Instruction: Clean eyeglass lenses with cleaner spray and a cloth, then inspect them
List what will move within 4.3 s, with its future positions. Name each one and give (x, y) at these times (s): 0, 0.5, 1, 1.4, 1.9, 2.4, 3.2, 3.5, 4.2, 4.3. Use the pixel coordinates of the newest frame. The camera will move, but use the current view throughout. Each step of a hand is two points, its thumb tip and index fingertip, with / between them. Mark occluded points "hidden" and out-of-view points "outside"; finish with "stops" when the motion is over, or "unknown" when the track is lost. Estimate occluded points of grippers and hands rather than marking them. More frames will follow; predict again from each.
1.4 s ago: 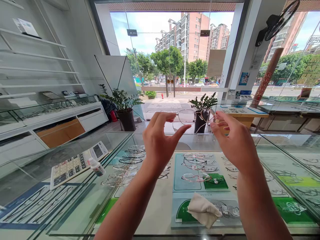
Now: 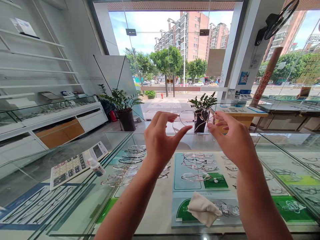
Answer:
thin gold wire-rimmed eyeglasses: (194, 117) (193, 113) (183, 111) (185, 115) (185, 115) (190, 115) (186, 115) (189, 115) (193, 122) (194, 122)
left hand: (192, 126)/(178, 120) (186, 123)/(174, 113) (177, 117)/(163, 107) (180, 121)/(161, 114) (181, 122)/(162, 112) (184, 122)/(168, 114) (182, 123)/(163, 112) (183, 123)/(167, 111) (189, 129)/(186, 115) (190, 130)/(187, 116)
right hand: (209, 123)/(213, 112) (209, 123)/(214, 110) (204, 126)/(204, 107) (209, 114)/(205, 109) (213, 117)/(213, 115) (212, 114)/(212, 115) (212, 116)/(213, 114) (213, 118)/(212, 114) (198, 127)/(198, 128) (198, 128)/(198, 129)

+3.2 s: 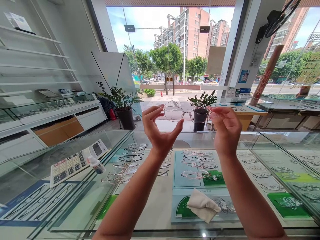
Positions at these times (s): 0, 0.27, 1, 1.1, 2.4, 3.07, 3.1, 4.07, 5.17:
thin gold wire-rimmed eyeglasses: (186, 113) (189, 113) (193, 120) (194, 120) (196, 124) (192, 122) (192, 123) hidden hidden
left hand: (182, 121)/(163, 110) (183, 120)/(167, 109) (189, 127)/(186, 113) (190, 128)/(187, 114) (188, 127)/(183, 110) (193, 126)/(191, 128) (192, 126)/(191, 128) unknown
right hand: (212, 114)/(213, 112) (213, 116)/(212, 112) (198, 125)/(198, 126) (198, 126)/(198, 127) (196, 124)/(196, 125) (194, 129)/(191, 129) (195, 129)/(192, 129) (224, 124)/(225, 142) (208, 138)/(211, 155)

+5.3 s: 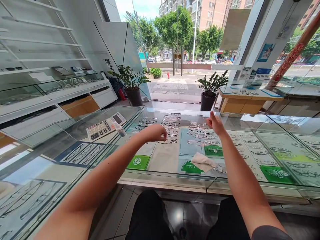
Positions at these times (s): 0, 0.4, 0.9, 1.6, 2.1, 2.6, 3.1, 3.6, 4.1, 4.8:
dark-rimmed eyeglasses: (169, 138) (188, 116) (190, 121) (192, 120) (191, 119) (195, 119) (195, 120) (187, 121) (192, 118) (201, 117)
left hand: (164, 140)/(164, 141) (191, 115)/(186, 120) (191, 120)/(189, 124) (190, 120)/(189, 122) (187, 120)/(187, 122) (191, 122)/(191, 124) (190, 120)/(189, 122) (181, 112)/(180, 114) (190, 119)/(188, 122) (196, 127)/(195, 127)
right hand: (210, 111)/(212, 127) (203, 114)/(204, 126) (190, 123)/(193, 124) (193, 122)/(196, 124) (205, 114)/(205, 116) (195, 119)/(197, 114) (198, 120)/(201, 110) (197, 121)/(198, 115) (188, 124)/(186, 119) (201, 113)/(197, 113)

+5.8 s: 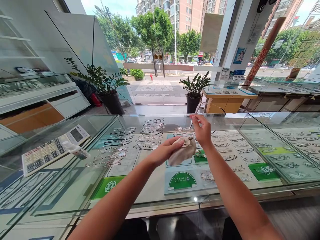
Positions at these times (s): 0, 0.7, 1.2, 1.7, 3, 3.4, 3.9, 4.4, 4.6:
dark-rimmed eyeglasses: (194, 122) (177, 129) (178, 130) (186, 128) (186, 126) (175, 132) (173, 132) (179, 126) (180, 125)
beige cleaning cloth: (182, 152) (163, 130) (166, 131) (169, 184) (159, 180) stops
small white spray bottle: (76, 150) (76, 150) (76, 150) (76, 150) (145, 125) (154, 132) (159, 133) (163, 138) (147, 129)
left hand: (185, 141)/(187, 143) (162, 121)/(164, 122) (165, 123)/(168, 127) (175, 170)/(169, 174) (142, 112)/(152, 126) (151, 120)/(161, 134) (161, 124)/(163, 136) (172, 132)/(167, 141) (155, 125)/(158, 133)
right hand: (193, 116)/(189, 117) (178, 131)/(174, 138) (180, 129)/(175, 136) (187, 125)/(184, 130) (185, 125)/(181, 129) (176, 130)/(171, 138) (173, 133)/(168, 139) (179, 125)/(175, 130) (181, 125)/(177, 128)

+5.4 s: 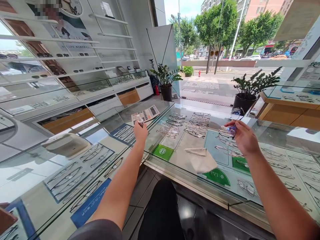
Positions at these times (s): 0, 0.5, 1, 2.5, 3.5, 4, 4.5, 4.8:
dark-rimmed eyeglasses: (234, 123) (235, 123) (233, 123) (230, 122) (224, 125) (222, 125) stops
beige cleaning cloth: (201, 160) (201, 160) (204, 161) (206, 120) (216, 120) (217, 123) (216, 123) (218, 121)
left hand: (146, 123)/(143, 122) (144, 123)/(134, 119) (206, 159)/(204, 153) (209, 107)/(206, 111) (216, 114)/(211, 118) (219, 118)/(216, 121) (223, 120)/(218, 126) (223, 121)/(216, 121)
right hand: (235, 122)/(230, 123) (236, 122)/(230, 123) (235, 121)/(229, 124) (231, 123)/(225, 125) (223, 125)/(218, 129) (222, 125)/(217, 130) (222, 126)/(217, 132) (222, 126)/(218, 133)

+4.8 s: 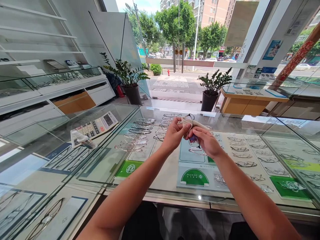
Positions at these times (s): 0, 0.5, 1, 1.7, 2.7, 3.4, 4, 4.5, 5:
dark-rimmed eyeglasses: (191, 129) (192, 129) (193, 130) (190, 132) (195, 128) (203, 123) (203, 123) (201, 125) (200, 128)
beige cleaning cloth: (188, 125) (189, 124) (190, 124) (191, 129) (188, 125) (198, 137) (198, 137) (197, 140) (196, 140)
left hand: (192, 124)/(186, 124) (193, 125)/(186, 120) (194, 125)/(190, 130) (187, 120)/(189, 133) (182, 116)/(185, 123) (199, 133)/(197, 140) (200, 134)/(198, 140) (197, 131)/(197, 140) (199, 135)/(197, 140)
right hand: (193, 130)/(190, 138) (193, 130)/(190, 137) (193, 130)/(191, 138) (191, 133)/(188, 142) (198, 127)/(195, 135) (206, 120)/(202, 126) (206, 121)/(201, 127) (201, 124)/(195, 128) (200, 124)/(194, 128)

